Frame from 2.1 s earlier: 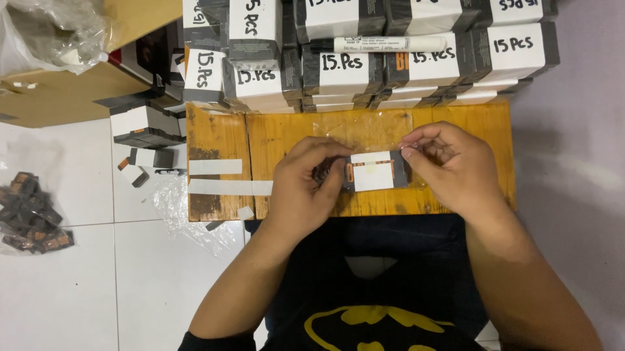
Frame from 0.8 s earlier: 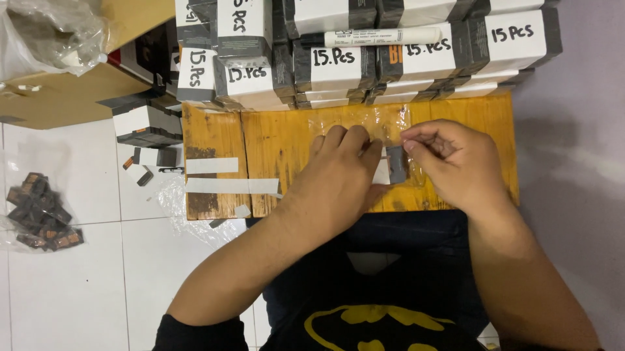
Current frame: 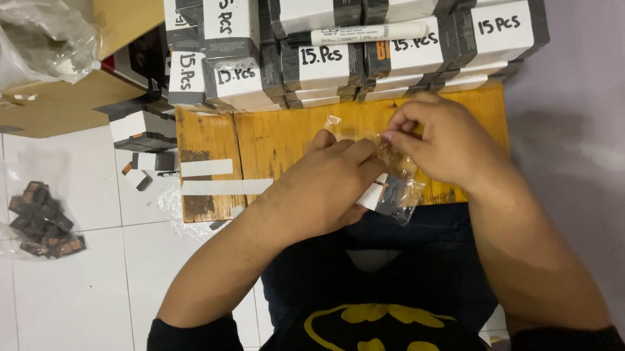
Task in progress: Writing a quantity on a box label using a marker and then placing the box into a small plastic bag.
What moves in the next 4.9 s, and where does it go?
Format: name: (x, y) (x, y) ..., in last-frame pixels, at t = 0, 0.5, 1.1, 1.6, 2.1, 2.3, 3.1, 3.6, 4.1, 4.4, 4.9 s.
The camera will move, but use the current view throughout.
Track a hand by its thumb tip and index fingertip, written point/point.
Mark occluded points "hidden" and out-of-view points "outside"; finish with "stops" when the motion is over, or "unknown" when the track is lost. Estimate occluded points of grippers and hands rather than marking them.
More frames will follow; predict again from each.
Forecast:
small black box with white label: (379, 192) (379, 191) (373, 191) (373, 191) (372, 192) (373, 192) (369, 192) (367, 196) (367, 193) (366, 193) (362, 190)
clear plastic wrapper: (393, 177) (393, 174) (396, 185) (397, 183) (396, 183) (395, 184) (393, 194) (385, 202) (387, 199) (385, 199) (376, 195)
left hand: (355, 211)/(376, 174) (352, 197)/(377, 171) (356, 213)/(384, 167) (354, 213)/(389, 170) (356, 217)/(381, 170) (359, 216)/(383, 173) (364, 215)/(371, 165) (370, 213)/(368, 179) (382, 222)/(368, 186) (367, 186)/(347, 169) (350, 170)/(355, 167)
right hand: (395, 138)/(389, 134) (374, 142)/(377, 138) (374, 139)/(371, 139) (371, 142)/(371, 139) (368, 140)/(370, 137) (367, 141)/(370, 138) (378, 152)/(378, 154) (372, 176)/(370, 173) (375, 186)/(360, 118) (374, 183)/(361, 113) (377, 183)/(362, 121)

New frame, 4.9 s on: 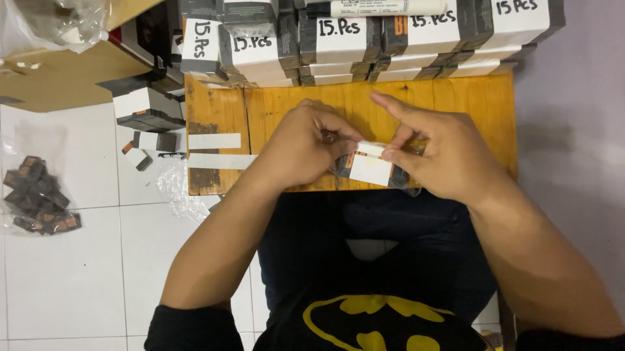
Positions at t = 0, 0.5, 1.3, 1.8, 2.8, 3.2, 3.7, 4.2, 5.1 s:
small black box with white label: (371, 166) (372, 164) (371, 165) (371, 165) (369, 161) (367, 163) (361, 159) (360, 158) (351, 177)
clear plastic wrapper: (385, 171) (376, 165) (371, 165) (371, 165) (370, 161) (369, 162) (361, 160) (360, 160) (360, 187)
left hand: (360, 145)/(365, 143) (350, 142)/(358, 140) (348, 147)/(360, 144) (350, 151)/(363, 152) (332, 166)/(352, 163) (353, 154)/(365, 157) (364, 181)/(382, 150) (369, 181)/(375, 145) (348, 185)/(352, 173)
right hand: (386, 159)/(376, 95) (384, 151)/(379, 141) (372, 190)/(373, 152) (369, 185)/(374, 154) (373, 177)/(370, 161) (372, 175)/(367, 167) (380, 160)/(373, 161) (400, 163)/(394, 122) (295, 147)/(290, 151)

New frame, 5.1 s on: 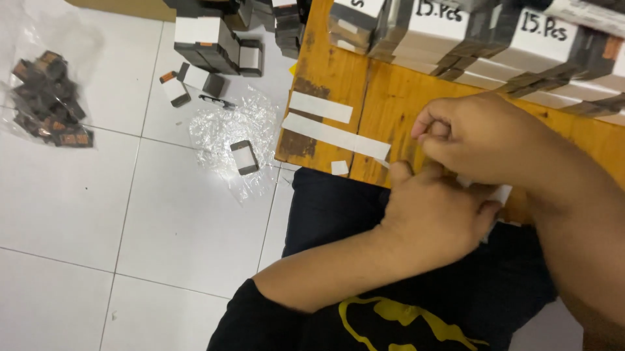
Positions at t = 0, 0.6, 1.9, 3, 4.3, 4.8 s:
clear plastic wrapper: (496, 206) (490, 225) (509, 137) stops
left hand: (494, 202)/(487, 188) (488, 198)/(474, 195) (490, 203)/(478, 194) (488, 201)/(472, 200) (486, 202)/(473, 197) (485, 204)/(471, 195)
right hand: (437, 141)/(415, 142) (405, 150)/(386, 151) (396, 149)/(387, 143) (402, 152)/(381, 145) (401, 149)/(380, 144) (402, 150)/(381, 150)

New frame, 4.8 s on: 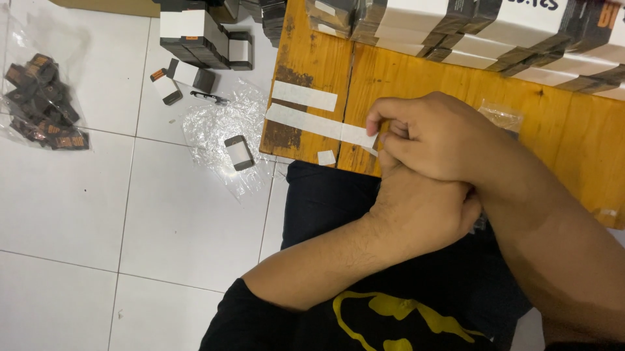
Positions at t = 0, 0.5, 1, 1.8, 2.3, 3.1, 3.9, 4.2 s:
clear plastic wrapper: (501, 116) (481, 220) stops
left hand: (476, 189)/(463, 181) (486, 187)/(466, 189) (485, 185)/(473, 183) (483, 184)/(478, 177) (482, 183)/(466, 186) (483, 187)/(479, 165) (485, 181)/(469, 180) (488, 187)/(484, 164)
right hand: (388, 137)/(367, 138) (375, 133)/(376, 134) (382, 132)/(395, 142) (382, 137)/(389, 136) (420, 132)/(398, 125) (376, 147)/(375, 128) (390, 138)/(395, 144) (400, 142)/(394, 150)

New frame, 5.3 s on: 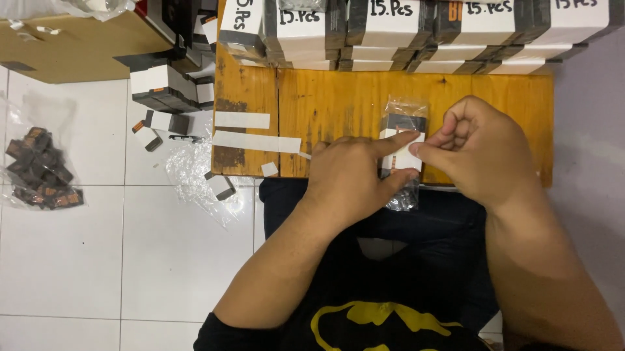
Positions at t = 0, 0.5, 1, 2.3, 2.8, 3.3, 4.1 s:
small black box with white label: (401, 154) (403, 154) (403, 155) (410, 155) (414, 155) (419, 154) (428, 170)
clear plastic wrapper: (403, 154) (404, 154) (403, 155) (410, 156) (413, 156) (419, 155) (436, 160)
left hand: (414, 175)/(413, 132) (416, 176)/(412, 132) (416, 175)/(413, 135) (423, 178)/(422, 140) (425, 176)/(428, 137) (418, 154)/(397, 105) (437, 182)/(426, 137)
right hand: (414, 151)/(441, 140) (410, 150)/(431, 141) (409, 151)/(441, 142) (416, 156)/(432, 134) (432, 157)/(431, 139) (432, 148)/(432, 137) (479, 139)/(474, 121)

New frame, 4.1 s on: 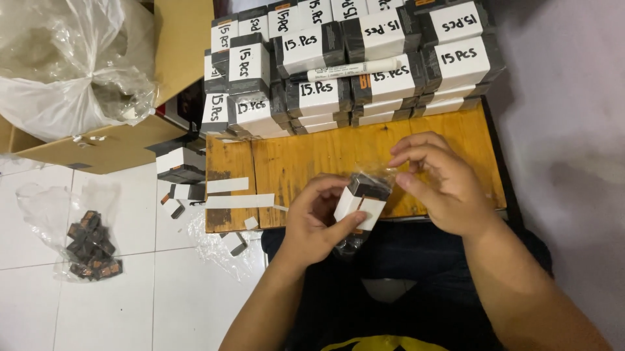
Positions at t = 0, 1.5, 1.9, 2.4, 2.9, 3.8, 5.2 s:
small black box with white label: (359, 207) (352, 230) (353, 230) (349, 228) (345, 225) (347, 219) (342, 245)
clear plastic wrapper: (364, 198) (375, 224) (381, 225) (376, 223) (370, 219) (371, 212) (353, 227)
left hand: (370, 216)/(351, 180) (351, 244)/(343, 185) (351, 243)/(349, 195) (346, 242)/(344, 196) (345, 238)/(339, 197) (349, 231)/(341, 200) (346, 258)/(352, 220)
right hand: (396, 176)/(389, 162) (383, 214)/(358, 199) (386, 212)/(390, 207) (388, 212)/(376, 203) (405, 193)/(396, 175) (393, 205)/(385, 199) (379, 239)/(378, 227)

